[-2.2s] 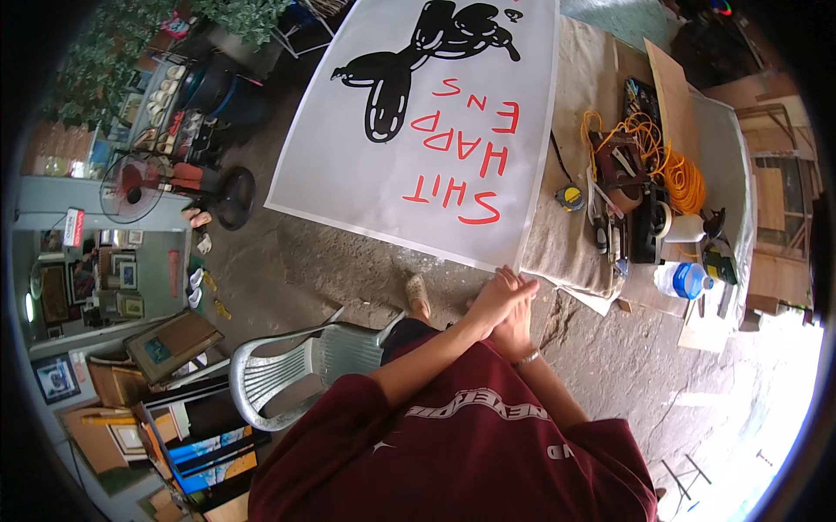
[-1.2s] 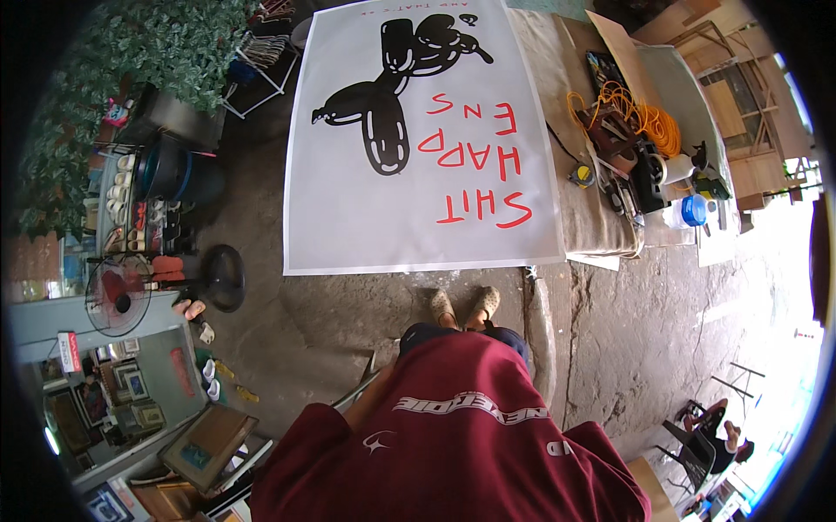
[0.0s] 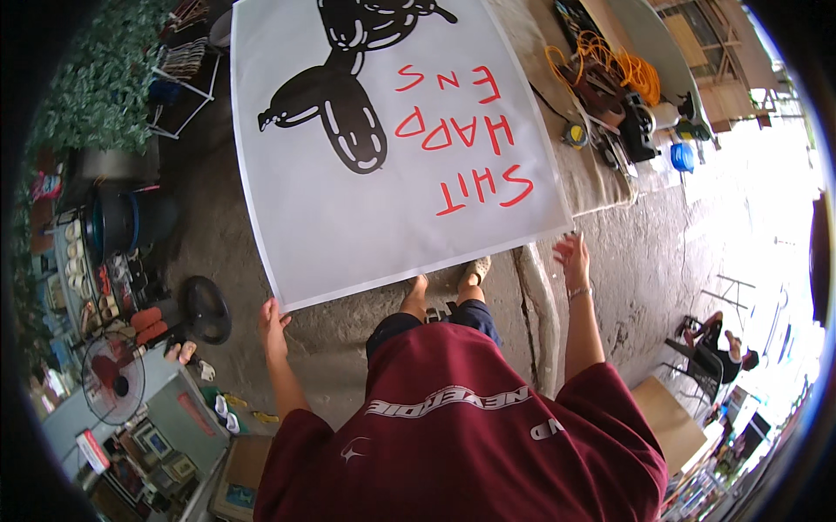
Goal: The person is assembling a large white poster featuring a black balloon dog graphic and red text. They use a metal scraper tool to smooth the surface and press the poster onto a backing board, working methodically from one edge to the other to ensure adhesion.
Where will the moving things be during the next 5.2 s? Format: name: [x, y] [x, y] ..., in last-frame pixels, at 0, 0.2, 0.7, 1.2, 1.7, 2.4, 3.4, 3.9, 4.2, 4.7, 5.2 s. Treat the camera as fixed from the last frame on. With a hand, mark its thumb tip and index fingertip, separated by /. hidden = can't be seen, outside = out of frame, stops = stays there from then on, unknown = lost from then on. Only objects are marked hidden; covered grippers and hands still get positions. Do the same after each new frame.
white balloon dog poster: [379, 124] [378, 124] [381, 120] [381, 135] [385, 123] [386, 137] [391, 155] [394, 184] [394, 184] [402, 212] [401, 213]
left hand: [270, 302]/[274, 301] [279, 300]/[278, 298] [284, 295]/[286, 297] [283, 311]/[285, 313] [289, 298]/[288, 298] [288, 297]/[291, 300] [274, 313]/[278, 312] [255, 329]/[252, 329] [403, 269]/[407, 257] [424, 275]/[435, 257] [424, 277]/[435, 258]
right hand: [580, 233]/[565, 238] [570, 215]/[563, 218] [565, 208]/[565, 209] [577, 223]/[576, 224] [574, 212]/[572, 215] [574, 211]/[570, 214] [562, 223]/[557, 227] [582, 255]/[564, 251] [435, 286]/[436, 281] stops

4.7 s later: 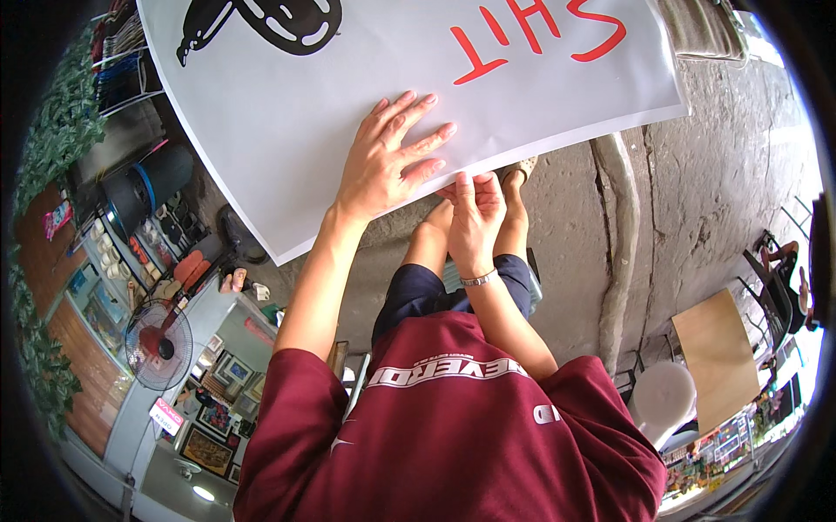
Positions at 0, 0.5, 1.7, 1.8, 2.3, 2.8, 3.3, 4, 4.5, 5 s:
white balloon dog poster: [379, 65] [379, 67] [407, 0] outside [425, 9] [370, 64] [328, 100] [320, 104] [365, 81] [360, 12]
left hand: [442, 162]/[455, 130] [442, 165]/[455, 130] [450, 172]/[447, 133] [446, 172]/[439, 133] [447, 174]/[441, 135] [461, 176]/[447, 118] [280, 245]/[284, 244] [292, 239]/[297, 237] [254, 267]/[261, 257] [433, 190]/[446, 166]
right hand: [466, 173]/[464, 176] [464, 173]/[460, 170] [671, 87]/[658, 89] [666, 87]/[653, 89] [675, 86]/[655, 82] [482, 161]/[464, 148] [495, 153]/[479, 140] [498, 148]/[487, 136] [496, 159]/[481, 151] [483, 179]/[460, 153]

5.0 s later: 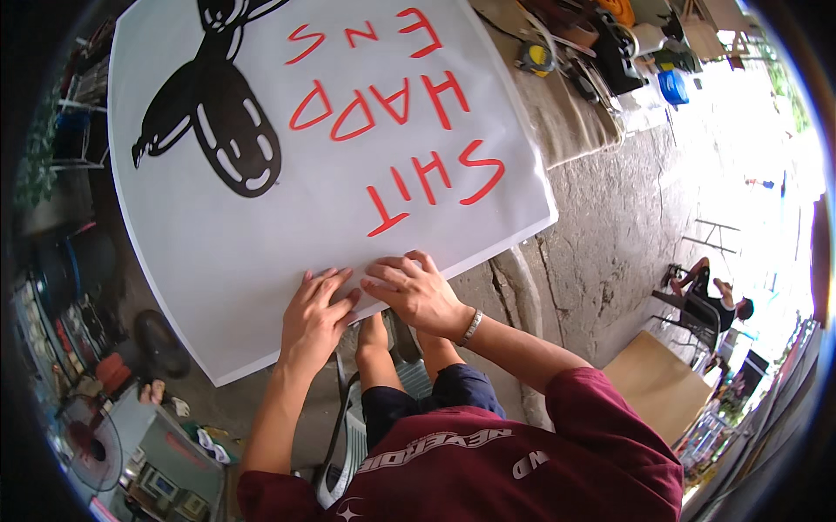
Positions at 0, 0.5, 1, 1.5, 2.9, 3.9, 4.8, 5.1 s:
white balloon dog poster: [294, 157] [338, 137] [341, 133] [339, 209] [298, 303] stops
metal staple gun: [594, 76] [587, 73] [610, 73] [581, 138] [399, 329] [371, 316] [372, 312] [372, 304]
left hand: [348, 315]/[357, 294] [351, 313]/[351, 295] [347, 312]/[350, 294] [358, 311]/[352, 299] [347, 296]/[357, 284] stops
right hand: [388, 302]/[369, 282] [589, 81]/[598, 74] [612, 85]/[627, 85] [582, 121]/[588, 133] [392, 323]/[392, 307] [358, 310]/[370, 304] [363, 306]/[368, 303] [363, 297]/[365, 296]

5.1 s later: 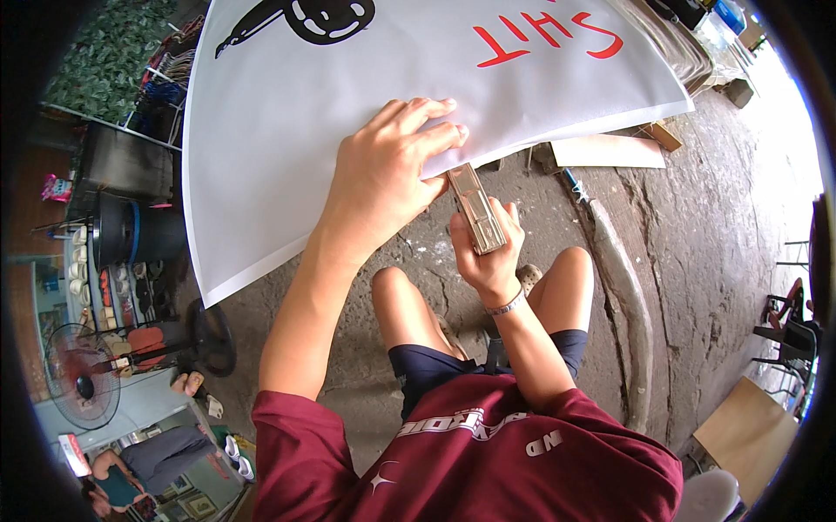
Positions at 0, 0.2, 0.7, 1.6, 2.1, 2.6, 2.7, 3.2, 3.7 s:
white balloon dog poster: [359, 68] [356, 64] outside [324, 44] [307, 45] [314, 34] [321, 56] [333, 123] [301, 140]
metal staple gun: [478, 209] [473, 205] [675, 223] [671, 36] [667, 30] stops
left hand: [438, 162]/[456, 134] [437, 160]/[455, 132] [532, 269]/[506, 243] [333, 286]/[355, 249] [371, 264]/[364, 239] [304, 303]/[302, 267] [279, 308]/[277, 274] [333, 315]/[343, 267] [418, 230]/[395, 199]
right hand: [462, 218]/[465, 216] [445, 213]/[470, 223] [682, 223]/[669, 214] [670, 48]/[656, 51] [616, 115]/[614, 117] [577, 253]/[562, 210] [541, 292]/[534, 250] [399, 396]/[388, 372] [642, 227]/[621, 225]

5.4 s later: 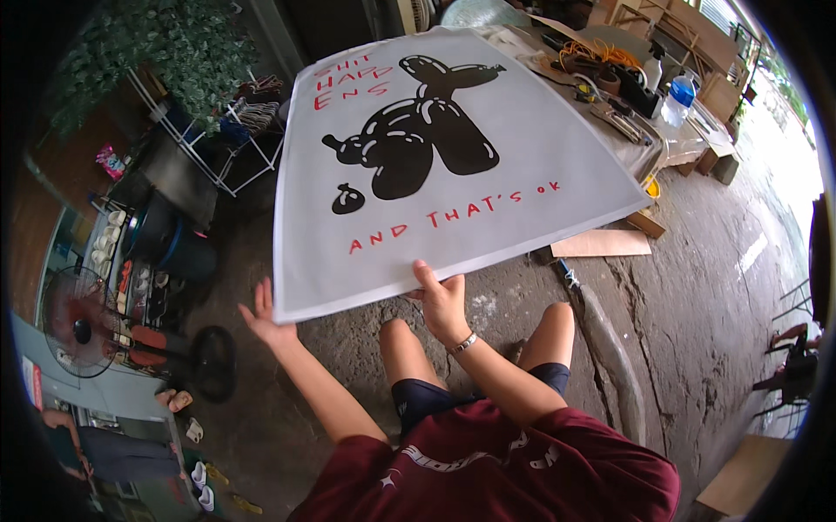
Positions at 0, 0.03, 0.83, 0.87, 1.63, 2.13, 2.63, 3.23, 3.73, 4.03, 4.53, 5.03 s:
white balloon dog poster: [418, 150] [420, 149] [432, 160] [434, 158] [417, 160] [414, 161] [448, 170] [469, 150] [446, 161] [420, 161] [429, 158] [437, 171]
left hand: [240, 307]/[264, 283] [249, 321]/[273, 297] [276, 297]/[276, 306] [277, 296]/[277, 305] [284, 304]/[288, 314] [283, 309]/[288, 312] [266, 317]/[271, 314] [248, 321]/[253, 316] [261, 332]/[265, 317] [278, 319]/[282, 316] [273, 315]/[292, 310] [478, 229]/[479, 219]
right hand: [422, 266]/[425, 256] [416, 267]/[418, 258] [632, 175]/[627, 183] [633, 177]/[629, 184] [647, 178]/[646, 184] [647, 182]/[643, 186] [639, 189]/[635, 191] [640, 190]/[631, 192] [639, 197]/[628, 196] [647, 199]/[637, 197] [652, 198]/[644, 195] [505, 257]/[486, 275]

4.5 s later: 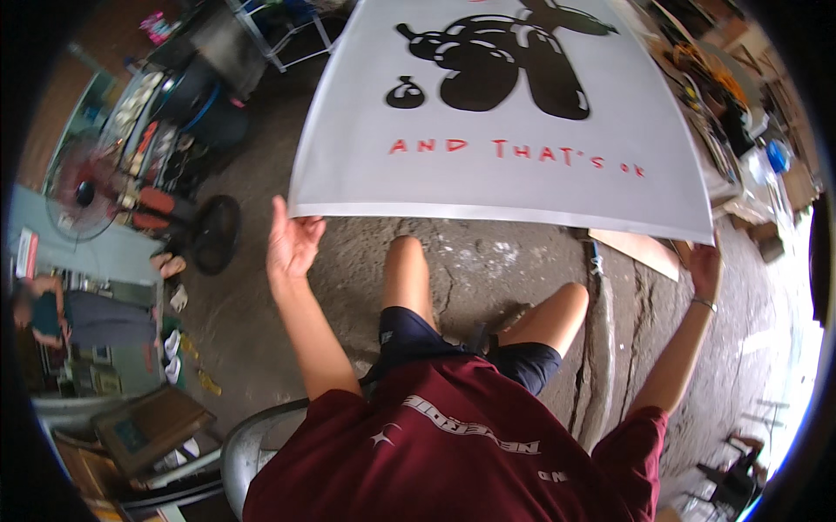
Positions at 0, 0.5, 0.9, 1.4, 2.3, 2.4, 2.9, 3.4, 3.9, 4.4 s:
white balloon dog poster: [503, 85] [520, 97] [530, 102] [517, 99] [513, 102] [512, 103] [523, 95] [512, 87] [514, 104] [512, 108]
metal staple gun: [716, 150] [716, 150] [716, 150] [716, 150] [716, 150] [716, 150] [716, 150] [700, 134] [718, 138] [731, 151]
left hand: [279, 200]/[303, 200] [549, 178]/[553, 167] [537, 221]/[542, 213] [514, 213]/[513, 214] [516, 222]/[518, 213] [523, 220]/[524, 213] [516, 215]/[514, 205] [519, 221]/[520, 209] [524, 228]/[526, 221] [525, 230]/[527, 221]
right hand: [710, 233]/[705, 226] [561, 220]/[532, 231] [547, 214]/[529, 226] [542, 215]/[526, 226] [536, 217]/[523, 220] [537, 217]/[524, 215] [523, 239]/[514, 243] [700, 143]/[713, 142] [722, 142]/[730, 157] [732, 149]/[737, 162]

